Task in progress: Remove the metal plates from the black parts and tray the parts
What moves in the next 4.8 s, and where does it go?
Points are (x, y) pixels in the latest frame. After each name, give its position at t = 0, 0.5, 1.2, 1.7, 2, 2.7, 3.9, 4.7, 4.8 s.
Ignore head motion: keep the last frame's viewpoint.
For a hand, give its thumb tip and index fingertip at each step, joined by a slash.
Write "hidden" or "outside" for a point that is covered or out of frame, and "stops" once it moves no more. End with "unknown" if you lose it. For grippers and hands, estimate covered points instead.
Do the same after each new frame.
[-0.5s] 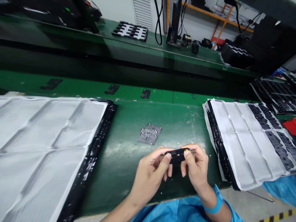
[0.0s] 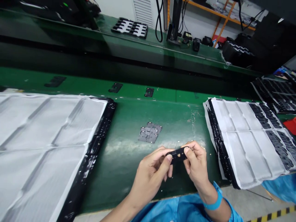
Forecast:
black plastic part: (177, 155) (171, 157) (142, 155) (145, 140) stops
black plastic part: (116, 88) (116, 88) (116, 88) (116, 88) (128, 88) hidden hidden hidden hidden
left hand: (173, 155)/(177, 155) (166, 155)/(171, 155) (137, 149)/(141, 148) (136, 130)/(138, 128) (134, 94)/(128, 90) (140, 91)/(126, 83) (160, 149)/(153, 154) (182, 171)/(176, 182) (182, 170)/(174, 182)
right hand: (186, 146)/(184, 153) (176, 151)/(175, 154) (158, 166)/(158, 167) (169, 165)/(160, 169) (163, 157)/(154, 158) (158, 152)/(152, 151) (193, 157)/(187, 159) (189, 165)/(180, 171) (188, 164)/(179, 170)

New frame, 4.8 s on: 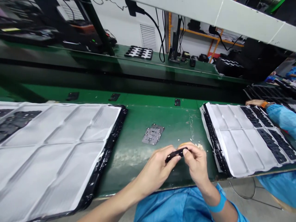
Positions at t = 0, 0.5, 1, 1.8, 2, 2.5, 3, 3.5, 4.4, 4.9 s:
black plastic part: (176, 154) (170, 143) (161, 138) (176, 133) (177, 131) (178, 132) (187, 130) (181, 130) (176, 133) (175, 135)
left hand: (179, 155)/(173, 165) (175, 149)/(170, 158) (169, 147)/(164, 155) (174, 139)/(179, 146) (174, 135)/(178, 146) (174, 137)/(179, 146) (178, 143)/(181, 146) (178, 135)/(181, 138) (174, 137)/(179, 139) (174, 138)/(179, 141)
right hand: (184, 149)/(177, 155) (179, 145)/(174, 148) (174, 143)/(168, 146) (184, 143)/(181, 147) (185, 143)/(180, 146) (186, 142)/(182, 149) (193, 137)/(192, 144) (188, 141)/(185, 144) (185, 142)/(182, 146) (184, 143)/(181, 149)

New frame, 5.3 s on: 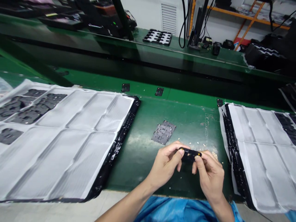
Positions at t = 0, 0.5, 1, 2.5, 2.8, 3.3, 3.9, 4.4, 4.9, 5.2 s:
black plastic part: (190, 155) (187, 157) (188, 158) (185, 158) (176, 156) (159, 142) stops
black plastic part: (125, 88) (125, 88) (125, 88) (125, 88) (125, 88) (125, 88) (161, 106) (184, 118) (207, 155) (208, 155)
left hand: (185, 149)/(189, 154) (183, 151)/(186, 156) (183, 152)/(187, 156) (182, 154)/(183, 156) (169, 153)/(171, 151) (153, 139)/(153, 137) (155, 91)/(147, 88) (180, 124)/(178, 126) (193, 158)/(186, 167) (194, 158)/(187, 166)
right hand: (197, 157)/(193, 164) (195, 161)/(190, 166) (195, 158)/(190, 158) (202, 151)/(194, 152) (193, 153)/(187, 155) (182, 157)/(177, 158) (183, 160)/(178, 163) (196, 151)/(192, 144) (202, 153)/(194, 155) (202, 153)/(194, 156)

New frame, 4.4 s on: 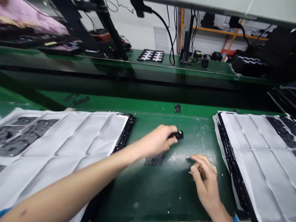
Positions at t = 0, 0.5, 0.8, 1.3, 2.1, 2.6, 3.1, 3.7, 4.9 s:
black plastic part: (176, 135) (196, 176) (198, 175) (192, 174) (188, 173) (187, 173) (186, 176) (185, 175) (190, 170)
left hand: (176, 138)/(174, 140) (190, 175)/(183, 187) (191, 175)/(185, 186) (189, 175)/(182, 185) (189, 173)/(182, 183) (182, 165)/(183, 181) (180, 167)/(185, 179) (180, 165)/(185, 179) (186, 164)/(190, 172)
right hand: (193, 167)/(189, 159) (198, 169)/(191, 171) (199, 168)/(192, 173) (197, 171)/(189, 172) (196, 174)/(190, 165) (195, 172)/(190, 178) (195, 174)/(189, 180) (194, 175)/(189, 181) (200, 173)/(195, 179)

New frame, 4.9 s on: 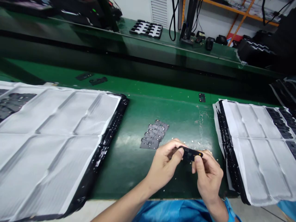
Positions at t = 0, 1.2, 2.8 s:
black plastic part: (190, 154) (183, 164) (170, 163)
left hand: (184, 149)/(187, 156) (179, 155)/(178, 161) (167, 157)/(169, 164)
right hand: (197, 157)/(192, 163) (189, 159)/(189, 151) (180, 157)/(173, 157)

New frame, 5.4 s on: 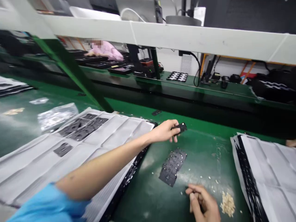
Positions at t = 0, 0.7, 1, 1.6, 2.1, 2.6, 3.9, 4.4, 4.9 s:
black plastic part: (179, 128) (208, 187) (206, 188) (204, 188) (206, 190) (209, 190) (211, 192) (209, 193) (216, 184)
left hand: (182, 130)/(179, 133) (199, 188)/(198, 196) (197, 191)/(197, 200) (197, 191)/(195, 200) (199, 194)/(196, 202) (199, 187)/(199, 201) (201, 189)/(202, 204) (196, 186)/(200, 201) (203, 180)/(202, 186)
right hand: (195, 191)/(190, 185) (211, 184)/(203, 183) (210, 184)/(201, 186) (208, 186)/(201, 186) (210, 188)/(202, 189) (214, 190)/(205, 191) (216, 191)/(208, 195) (214, 195)/(205, 195) (221, 191)/(213, 189)

